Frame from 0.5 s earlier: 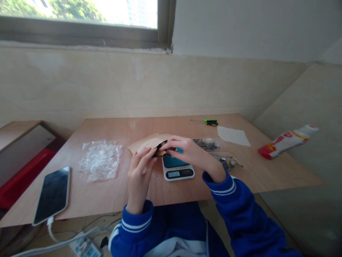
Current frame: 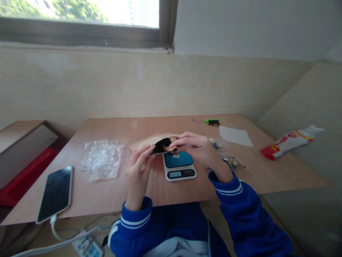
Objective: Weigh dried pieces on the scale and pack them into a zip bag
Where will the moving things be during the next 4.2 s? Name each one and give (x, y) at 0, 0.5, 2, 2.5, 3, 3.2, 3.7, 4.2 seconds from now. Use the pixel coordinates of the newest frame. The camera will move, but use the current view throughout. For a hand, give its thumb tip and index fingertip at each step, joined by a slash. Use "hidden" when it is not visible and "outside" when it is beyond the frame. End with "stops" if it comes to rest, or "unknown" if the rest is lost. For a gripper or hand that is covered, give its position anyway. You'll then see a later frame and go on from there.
left hand: (152, 157)/(155, 147) (150, 151)/(151, 143) (154, 162)/(158, 150) (152, 166)/(160, 157) (153, 164)/(157, 153) (153, 162)/(154, 151) (154, 161)/(153, 148) (150, 156)/(149, 142)
right hand: (178, 146)/(171, 146) (185, 154)/(180, 154) (162, 153)/(155, 158) unknown

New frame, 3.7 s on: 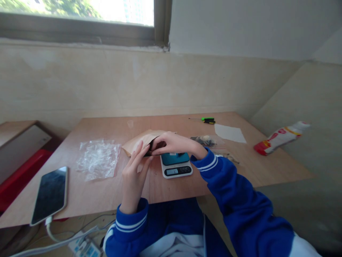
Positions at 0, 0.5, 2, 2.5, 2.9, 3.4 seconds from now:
handful of dried brown pieces: (158, 146) (154, 142) (170, 144) (180, 147) stops
left hand: (151, 159)/(150, 145) (147, 154)/(145, 140) (141, 148)/(141, 137) (141, 148)/(141, 137) (141, 148)/(141, 137) (136, 146)/(136, 136)
right hand: (152, 156)/(152, 155) (157, 146)/(156, 146) (168, 141)/(168, 143) (178, 132)/(175, 134) (158, 153)/(157, 147) (156, 151)/(156, 147)

